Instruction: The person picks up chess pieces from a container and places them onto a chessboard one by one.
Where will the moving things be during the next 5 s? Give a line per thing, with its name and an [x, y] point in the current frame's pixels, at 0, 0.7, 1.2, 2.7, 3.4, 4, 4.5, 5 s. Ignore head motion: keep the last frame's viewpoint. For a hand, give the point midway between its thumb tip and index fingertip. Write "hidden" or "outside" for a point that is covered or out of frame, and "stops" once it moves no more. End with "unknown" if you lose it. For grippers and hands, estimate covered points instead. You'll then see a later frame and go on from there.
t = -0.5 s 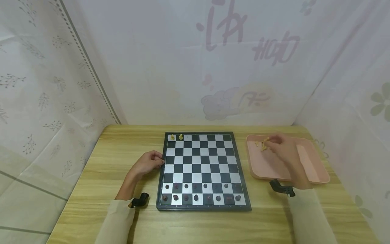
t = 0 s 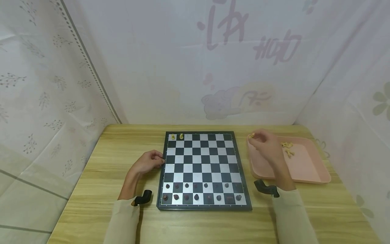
cream chess bishop: [251, 136] [234, 135] [226, 135] [193, 132] [188, 135] stops
right hand: [257, 137] [241, 137] [233, 136] [200, 133] [194, 136] [199, 136] [209, 134] [228, 136]

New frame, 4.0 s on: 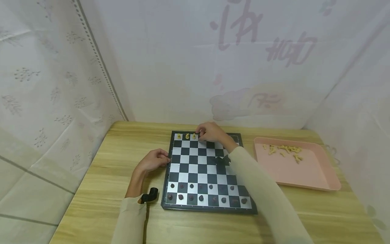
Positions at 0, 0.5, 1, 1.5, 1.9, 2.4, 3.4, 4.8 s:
right hand: [205, 137] [216, 135] [235, 138] [260, 137] [277, 138] [282, 141] [281, 149] [286, 150]

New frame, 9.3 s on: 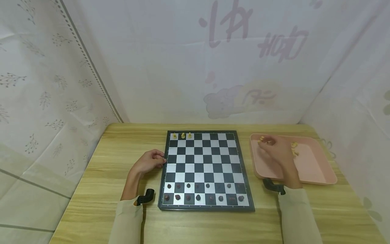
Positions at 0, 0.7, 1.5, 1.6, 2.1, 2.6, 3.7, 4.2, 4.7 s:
cream chess queen: [261, 140] [240, 130] [215, 128] [212, 129] [200, 134] stops
right hand: [269, 141] [247, 133] [221, 129] [219, 131] [208, 136] [206, 137] [228, 133] [251, 134] [274, 137]

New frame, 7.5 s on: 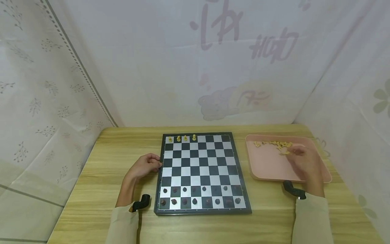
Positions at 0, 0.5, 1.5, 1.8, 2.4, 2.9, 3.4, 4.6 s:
cream chess king: [285, 153] [283, 152] [284, 150] [283, 149] [274, 147] [253, 141] [240, 133] [208, 133]
right hand: [297, 153] [295, 154] [296, 150] [296, 150] [282, 147] [261, 140] [247, 134] [215, 136]

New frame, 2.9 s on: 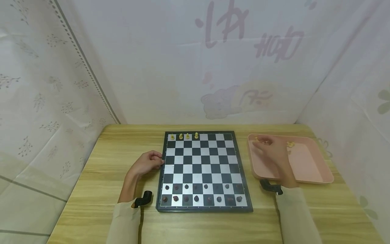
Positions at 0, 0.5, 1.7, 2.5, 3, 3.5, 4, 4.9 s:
cream chess king: [255, 140] [243, 131] [210, 132] [206, 135] stops
right hand: [263, 140] [250, 133] [217, 135] [212, 138] [214, 137] [225, 131] [246, 131] [271, 139]

